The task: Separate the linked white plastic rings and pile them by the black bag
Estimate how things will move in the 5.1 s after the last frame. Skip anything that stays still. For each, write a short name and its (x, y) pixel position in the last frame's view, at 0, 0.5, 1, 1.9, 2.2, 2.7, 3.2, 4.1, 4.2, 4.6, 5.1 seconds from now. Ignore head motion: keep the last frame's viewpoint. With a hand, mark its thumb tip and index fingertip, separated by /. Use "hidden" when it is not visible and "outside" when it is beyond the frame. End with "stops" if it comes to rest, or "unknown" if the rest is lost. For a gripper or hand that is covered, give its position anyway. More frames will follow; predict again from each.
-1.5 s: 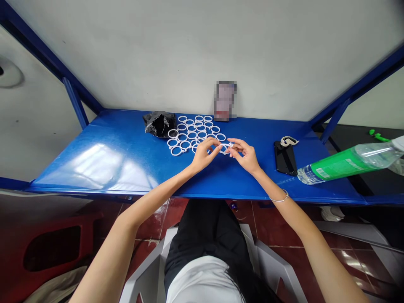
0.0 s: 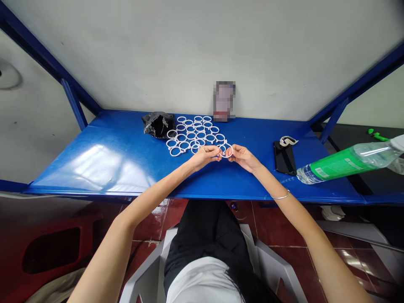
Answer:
left hand: (222, 149)/(221, 156) (221, 147)/(219, 155) (221, 144)/(218, 154) (230, 159)/(225, 145) (230, 159)/(225, 147) (227, 157)/(224, 148) (226, 158)/(224, 148) (227, 158)/(225, 144) stops
right hand: (231, 151)/(231, 155) (230, 152)/(228, 155) (229, 149)/(227, 143) (226, 151)/(228, 150) (227, 152)/(228, 152) (226, 152)/(225, 149) (227, 152)/(226, 152) (228, 151)/(229, 154) (228, 151)/(229, 153) (228, 150)/(227, 147) (229, 149)/(228, 149)

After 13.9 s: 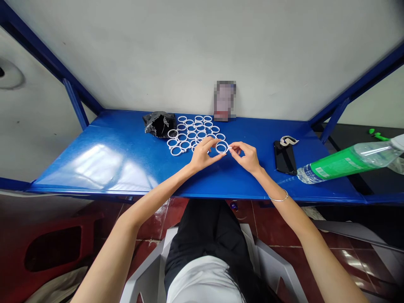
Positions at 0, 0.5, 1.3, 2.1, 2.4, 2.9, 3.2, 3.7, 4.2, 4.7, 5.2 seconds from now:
left hand: (226, 153)/(223, 142) (226, 153)/(223, 139) (222, 149)/(224, 143) (223, 145)/(220, 150) (222, 143)/(221, 148) (221, 143)/(221, 148) (218, 141)/(219, 146) (218, 140)/(215, 148) (220, 141)/(216, 146) (224, 146)/(222, 148) (227, 157)/(226, 141)
right hand: (230, 149)/(229, 149) (231, 148)/(229, 146) (233, 146)/(232, 144) (232, 146)/(231, 149) (231, 145)/(231, 151) (231, 145)/(230, 150) (227, 149)/(226, 152) (222, 154)/(222, 157) (221, 155)/(225, 156) (225, 151)/(226, 152) (227, 150)/(225, 150)

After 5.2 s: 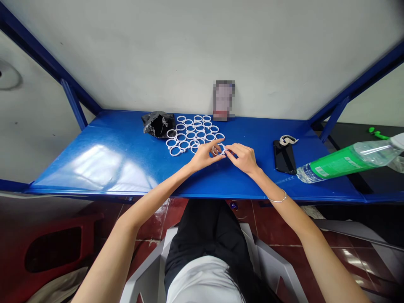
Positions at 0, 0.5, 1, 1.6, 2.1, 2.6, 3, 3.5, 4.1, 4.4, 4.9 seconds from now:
white plastic ring: (219, 149) (220, 148) (220, 149) (220, 149) (220, 148) (220, 149) (220, 149) (238, 135) (240, 143) stops
bunch of white plastic rings: (196, 133) (196, 133) (196, 133) (196, 133) (196, 133) (196, 133) (196, 133) (196, 133) (198, 135) (196, 136) (206, 148)
left hand: (226, 157)/(225, 141) (223, 155)/(224, 142) (224, 156)/(224, 145) (224, 156)/(224, 146) (223, 155)/(223, 141) (223, 158)/(219, 144) (223, 157)/(218, 143) (201, 145)/(197, 133) (200, 134)/(194, 120) (197, 130)/(192, 120) (203, 143)/(201, 133)
right hand: (226, 150)/(224, 150) (227, 150)/(224, 149) (227, 151)/(224, 149) (227, 151)/(224, 151) (227, 151)/(224, 152) (226, 153)/(223, 152) (225, 152)/(222, 150) (244, 139)/(243, 141) (232, 140)/(231, 135) (198, 129)/(197, 119) (204, 142)/(204, 134)

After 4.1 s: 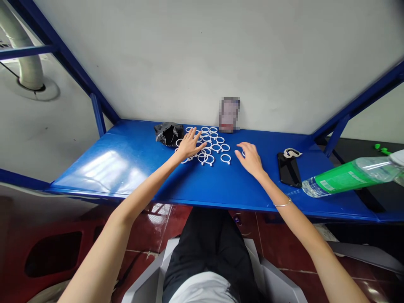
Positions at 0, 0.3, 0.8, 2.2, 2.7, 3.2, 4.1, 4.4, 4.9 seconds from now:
bunch of white plastic rings: (205, 145) (202, 146) (212, 157) (246, 158) (255, 157) stops
white plastic ring: (180, 142) (180, 142) (180, 142) (185, 147) (207, 147) (228, 152) (228, 153) (225, 147) (201, 142)
left hand: (206, 144)/(201, 130) (203, 140)/(199, 130) (209, 152)/(206, 143) (184, 150)/(188, 150) (207, 150)/(207, 152) (232, 153)/(227, 157) (230, 147)/(222, 158) (226, 146)/(222, 156) (202, 144)/(200, 147)
right hand: (237, 150)/(235, 146) (205, 139)/(204, 130) (210, 152)/(210, 144) (216, 165)/(211, 157) (235, 155)/(232, 149) (230, 150)/(231, 157) (232, 150)/(241, 159) (233, 150)/(230, 152) (227, 157)/(223, 155)

